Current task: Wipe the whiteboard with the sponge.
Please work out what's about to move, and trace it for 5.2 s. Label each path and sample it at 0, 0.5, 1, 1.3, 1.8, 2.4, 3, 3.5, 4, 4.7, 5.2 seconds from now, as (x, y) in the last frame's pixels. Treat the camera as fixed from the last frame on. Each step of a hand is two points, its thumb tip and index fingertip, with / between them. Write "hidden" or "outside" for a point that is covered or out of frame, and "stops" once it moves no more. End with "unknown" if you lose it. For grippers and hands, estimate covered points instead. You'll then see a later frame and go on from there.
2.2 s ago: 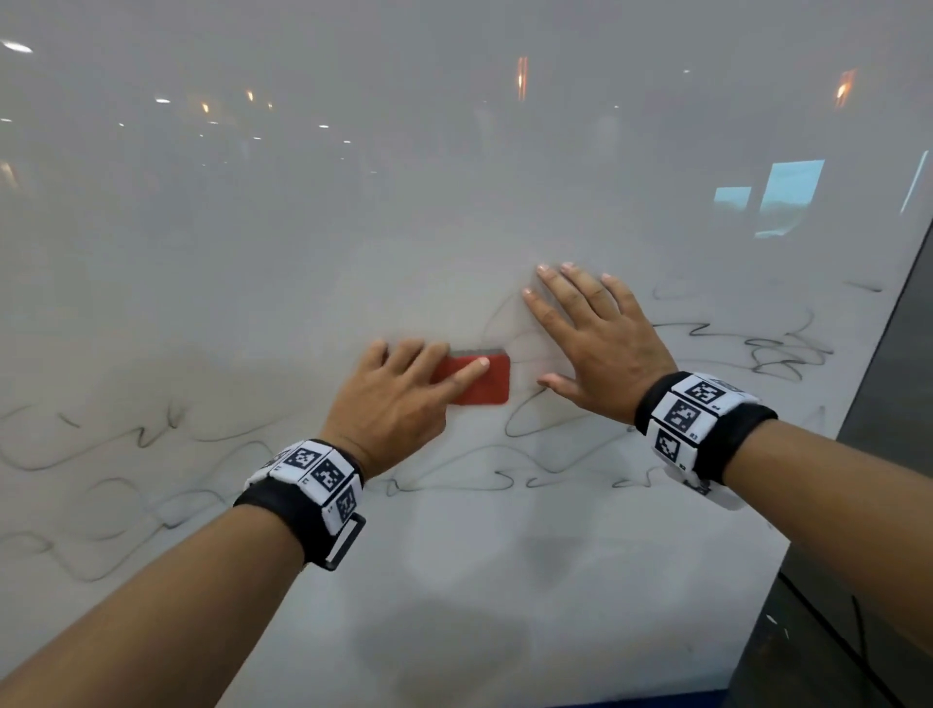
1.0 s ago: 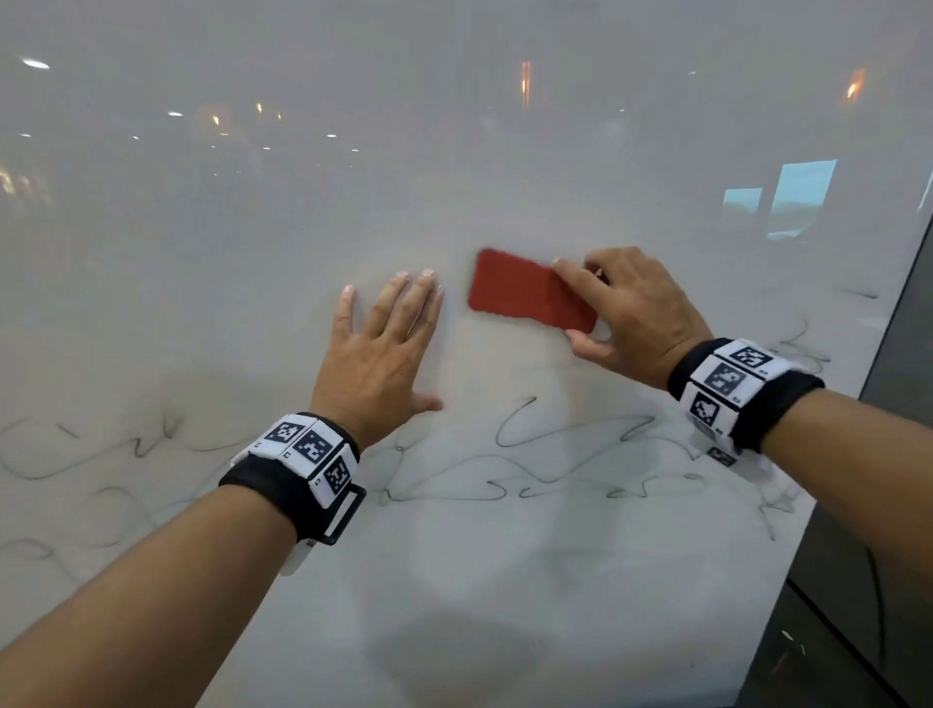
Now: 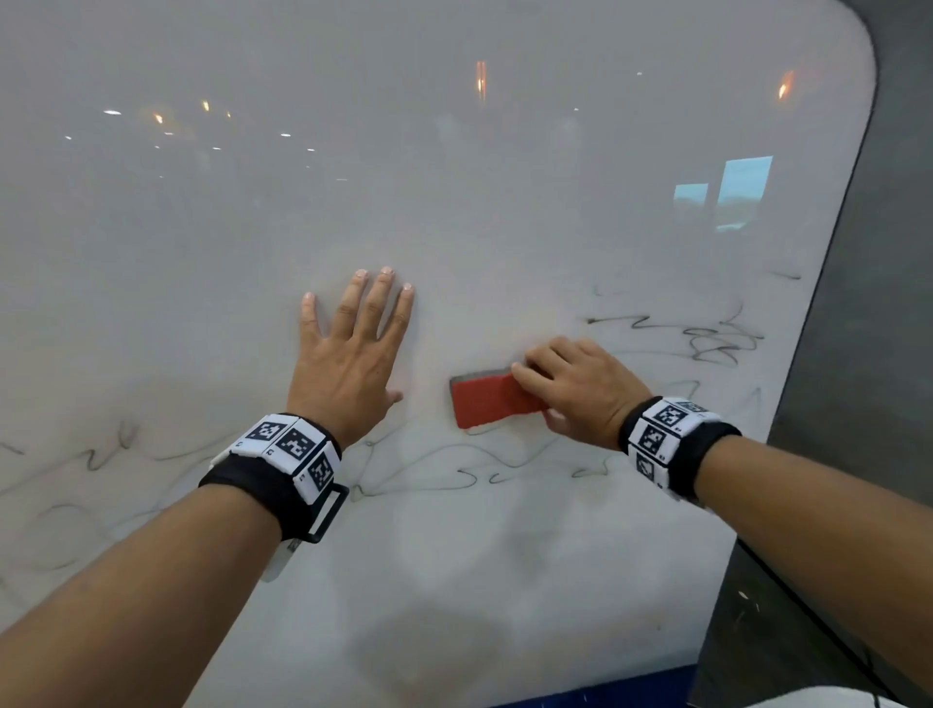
red and grey sponge: (504, 396) (517, 367) (550, 290) (556, 354) (598, 296) (610, 330) (622, 329) (653, 283) (669, 277) (687, 310) (699, 316)
left hand: (390, 404)/(395, 293) (409, 398)/(429, 293) (437, 388)/(460, 284) (448, 376)/(471, 279) (465, 370)/(491, 275) (488, 347)/(532, 271) (519, 336)/(561, 262) (532, 339)/(573, 265) (541, 338)/(581, 265) (644, 337)/(676, 279) (670, 334)/(700, 289)
right hand: (559, 411)/(527, 368) (574, 379)/(537, 332) (578, 330)/(573, 269) (599, 351)/(575, 318) (628, 331)/(620, 282) (639, 367)/(634, 315) (657, 357)/(645, 304) (676, 324)/(683, 266) (693, 319)/(698, 262) (690, 344)/(693, 285) (748, 369)/(784, 262)

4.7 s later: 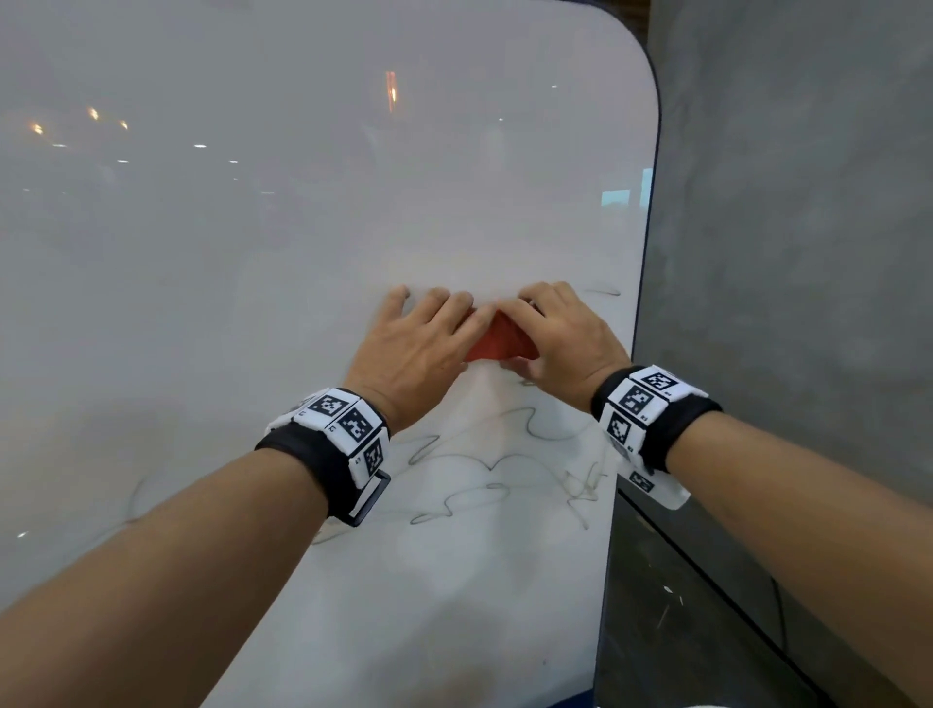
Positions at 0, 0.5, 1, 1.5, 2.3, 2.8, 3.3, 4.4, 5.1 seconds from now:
red and grey sponge: (499, 336) (506, 343) (522, 306) (538, 364) (548, 378) (564, 361) (568, 314) (555, 378) (523, 361)
left hand: (455, 368)/(477, 305) (477, 364)/(505, 313) (489, 347)/(511, 285) (497, 379)/(536, 336) (506, 386)/(544, 355) (528, 368)/(565, 337) (516, 370)/(524, 252) (469, 376)/(484, 274) (390, 391)/(403, 300)
right hand: (511, 371)/(504, 308) (579, 391)/(596, 279) (580, 390)/(593, 285) (581, 391)/(596, 289) (584, 389)/(599, 289) (583, 406)/(592, 291) (588, 352)/(594, 293) (577, 412)/(579, 360) (536, 405)/(544, 356)

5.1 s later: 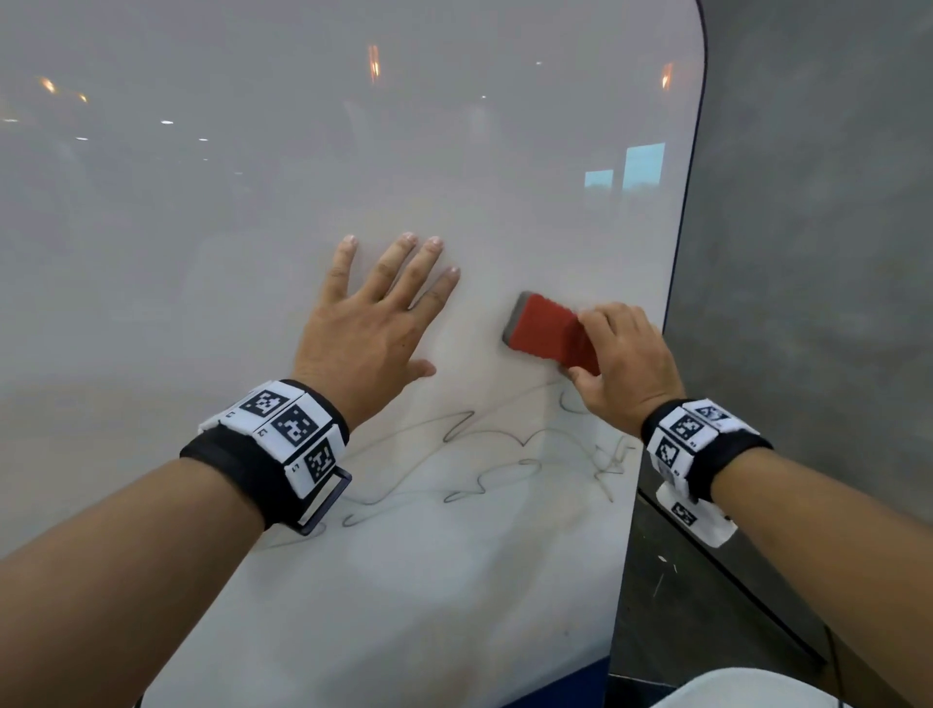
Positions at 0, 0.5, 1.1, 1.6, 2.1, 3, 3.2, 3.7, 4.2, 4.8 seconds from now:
red and grey sponge: (558, 333) (495, 356) (464, 379) (453, 363) (481, 396) (386, 391) (365, 423) (328, 444) (233, 427) (159, 417)
left hand: (426, 366)/(442, 267) (377, 376)/(389, 274) (334, 385)/(341, 285) (309, 389)/(313, 297) (377, 383)/(407, 303) (237, 408)/(247, 316) (198, 405)/(200, 314) (168, 410)/(161, 317) (87, 428)/(70, 337) outside
right hand: (572, 378)/(581, 327) (515, 400)/(518, 343) (485, 419)/(483, 360) (473, 406)/(471, 345) (505, 420)/(495, 364) (414, 418)/(405, 362) (392, 450)/(384, 395) (364, 465)/(342, 413) (272, 453)/(249, 388) (198, 455)/(175, 382)

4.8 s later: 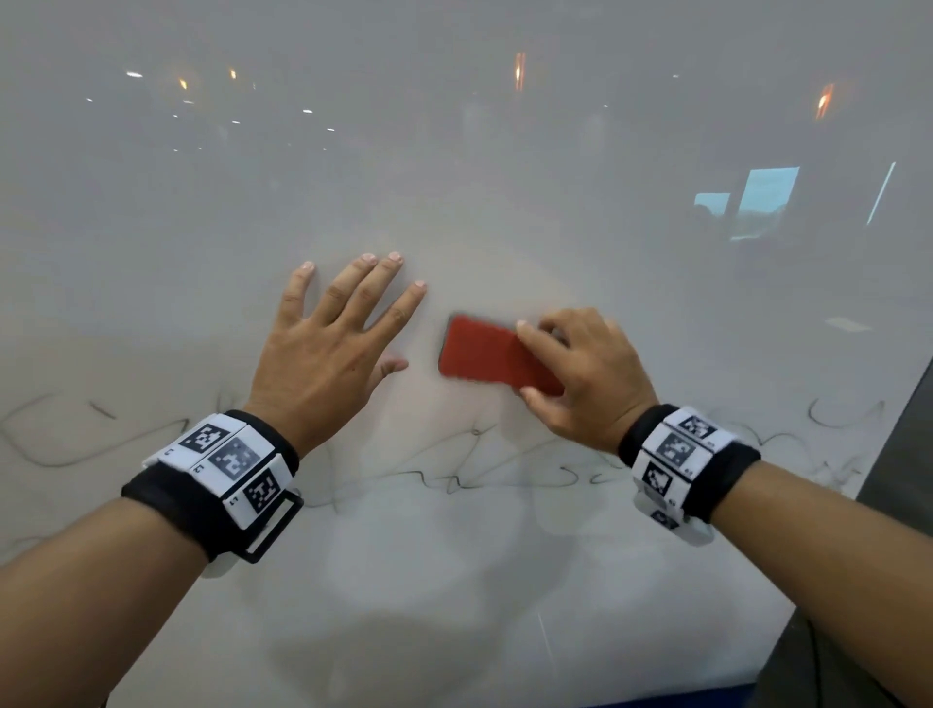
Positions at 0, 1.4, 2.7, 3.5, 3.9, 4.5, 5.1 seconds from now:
red and grey sponge: (501, 355) (430, 371) (388, 360) (391, 386) (357, 383) (285, 391) (294, 393)
left hand: (398, 353)/(406, 279) (418, 403)/(417, 336) (374, 397)/(365, 335) (382, 422)/(358, 368) (347, 418)/(325, 363) (300, 426)/(244, 384) (282, 428)/(256, 366)
right hand: (526, 392)/(522, 328) (455, 398)/(447, 336) (470, 430)/(523, 334) (472, 429)/(523, 333) (456, 428)/(521, 333) (386, 437)/(440, 335) (350, 427)/(404, 330)

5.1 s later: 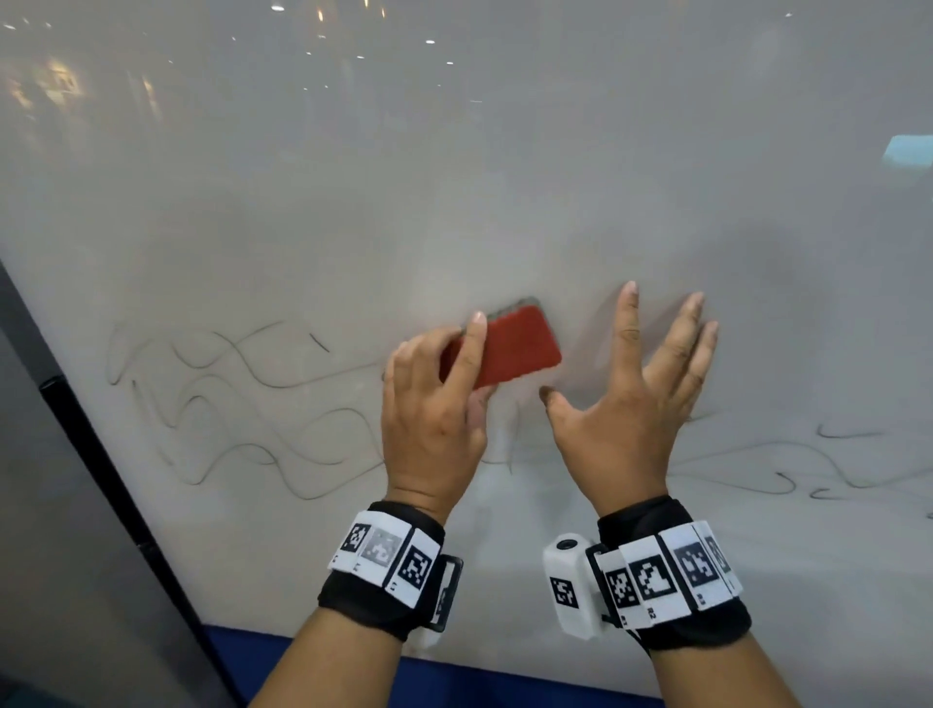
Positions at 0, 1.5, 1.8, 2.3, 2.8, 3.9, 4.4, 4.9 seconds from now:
red and grey sponge: (499, 347) (441, 340) (320, 315) (330, 320) (311, 322) (227, 329) (220, 338) (156, 333)
left hand: (480, 382)/(467, 315) (427, 375)/(402, 308) (347, 345)/(275, 301) (332, 361)/(287, 296) (310, 363)/(262, 299) (237, 368)/(178, 313) (216, 372)/(171, 315) (178, 361)/(107, 321)
right hand: (546, 390)/(635, 290) (517, 391)/(580, 290) (518, 387)/(579, 291) (396, 364)/(433, 252) (373, 382)/(409, 272) (334, 363)/(376, 272) (283, 348)/(302, 264) (282, 367)/(291, 262)

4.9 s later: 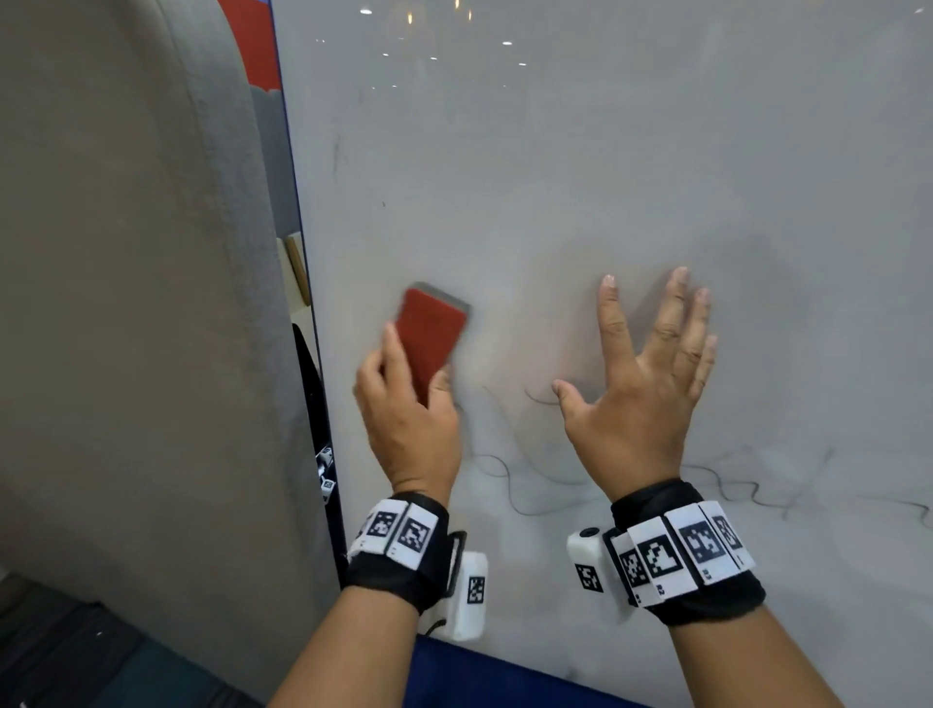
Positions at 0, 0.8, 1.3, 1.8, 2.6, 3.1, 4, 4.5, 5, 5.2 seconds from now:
red and grey sponge: (426, 340) (517, 373) (520, 376) (509, 348) (446, 390) (414, 378) (436, 386) (442, 404) (492, 392) (528, 378)
left hand: (442, 369)/(386, 326) (495, 407)/(500, 340) (486, 407)/(510, 339) (390, 401)/(418, 316) (350, 394)/(382, 311) (332, 422)/(345, 329) (353, 427)/(359, 345) (405, 425)/(383, 349) (437, 417)/(399, 348) (443, 416)/(435, 348)
right hand: (558, 385)/(616, 280) (573, 399)/(610, 285) (536, 403)/(539, 331) (520, 398)/(561, 353) (445, 432)/(474, 391) (425, 422)/(439, 379) (441, 424)/(464, 384) (452, 438)/(467, 393) (501, 433)/(525, 388) (520, 420)/(558, 381)

